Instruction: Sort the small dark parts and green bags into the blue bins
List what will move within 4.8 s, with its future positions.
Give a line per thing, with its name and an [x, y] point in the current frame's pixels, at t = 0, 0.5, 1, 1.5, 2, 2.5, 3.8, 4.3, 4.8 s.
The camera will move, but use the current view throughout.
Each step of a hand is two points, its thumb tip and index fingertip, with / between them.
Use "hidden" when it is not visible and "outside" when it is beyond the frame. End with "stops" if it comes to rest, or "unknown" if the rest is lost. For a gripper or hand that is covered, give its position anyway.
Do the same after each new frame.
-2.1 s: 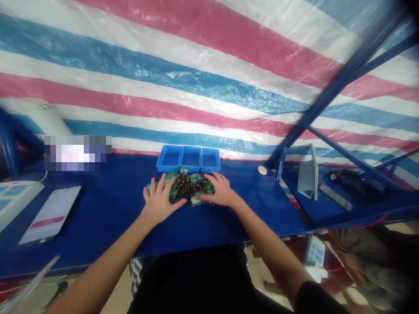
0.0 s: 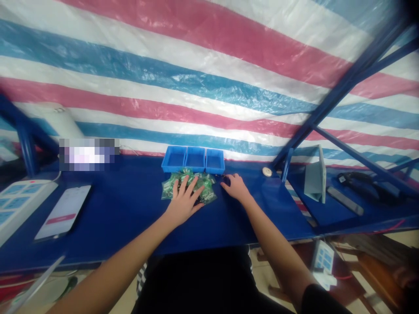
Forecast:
left hand: [202, 203]/[205, 188] [200, 196]/[205, 190] [192, 173]/[197, 167] [195, 175]/[198, 168] [181, 173]/[182, 169] [172, 182]/[173, 177] [178, 185]/[178, 178] [178, 185]/[177, 178] [183, 188]/[180, 178]
right hand: [223, 182]/[226, 176] [221, 181]/[222, 177] [219, 175]/[221, 174] [221, 172]/[222, 178] [208, 176]/[207, 175] [206, 176]/[205, 175] [222, 179]/[221, 178] [216, 181]/[214, 179] [222, 174]/[226, 164]

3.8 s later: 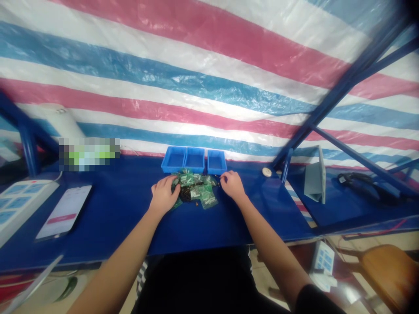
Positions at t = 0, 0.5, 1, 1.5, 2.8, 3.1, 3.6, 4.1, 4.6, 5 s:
left hand: [178, 185]/[178, 178] [178, 185]/[178, 178] [183, 188]/[180, 178] [182, 188]/[181, 178] [199, 213]/[194, 186] [200, 198]/[197, 179] [194, 188]/[195, 186] [195, 181]/[196, 181] stops
right hand: [222, 179]/[221, 178] [216, 182]/[214, 179] [222, 174]/[226, 164] [219, 172]/[222, 162] [208, 206]/[217, 183] [204, 198]/[213, 184] [206, 187]/[213, 178] [215, 174]/[211, 175] [220, 176]/[216, 176] [216, 180]/[215, 178]

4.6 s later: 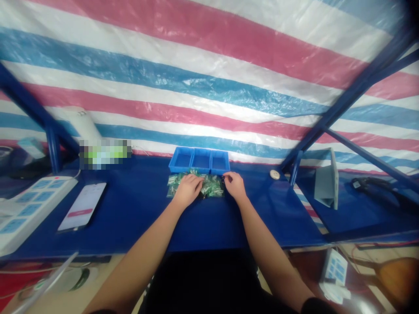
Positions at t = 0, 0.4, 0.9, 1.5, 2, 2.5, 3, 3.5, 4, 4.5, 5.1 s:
small dark part: [223, 176] [222, 178] [221, 178] [204, 176] stops
right hand: [227, 178]/[223, 177] [223, 181]/[222, 179] [223, 182]/[221, 181] [208, 180]/[206, 178] stops

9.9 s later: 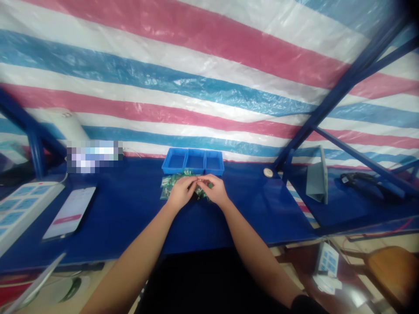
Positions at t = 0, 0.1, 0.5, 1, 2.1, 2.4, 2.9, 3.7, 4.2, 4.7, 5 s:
small dark part: [198, 179] [197, 179] [197, 179] [201, 173] hidden hidden [196, 160] stops
left hand: [196, 183]/[199, 180] [196, 183]/[199, 180] [196, 183]/[199, 180] [194, 182]/[197, 177] [190, 178]/[186, 169] [195, 180]/[194, 179] [192, 179]/[192, 181] [192, 179]/[191, 179] [191, 179]/[191, 176] [191, 179]/[191, 174] [191, 178]/[188, 171]
right hand: [200, 183]/[197, 179] [200, 183]/[197, 179] [200, 184]/[196, 179] [202, 176]/[201, 172] [200, 170]/[199, 169] [205, 173]/[204, 169] [202, 175]/[202, 170] [203, 176]/[202, 179] [204, 176]/[201, 174] stops

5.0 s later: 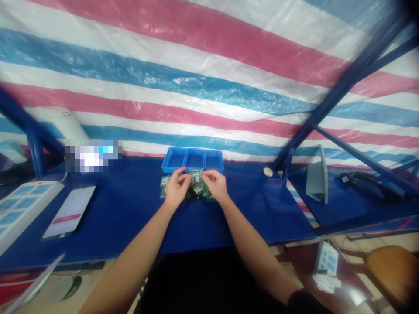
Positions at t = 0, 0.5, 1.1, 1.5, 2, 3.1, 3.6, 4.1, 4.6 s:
left hand: [191, 178]/[188, 170] [191, 178]/[191, 177] [189, 177]/[191, 176] [190, 178]/[191, 176] [191, 178]/[191, 176] [191, 178]/[192, 176] [191, 179]/[191, 174] [192, 179]/[191, 171] [195, 182]/[195, 180]

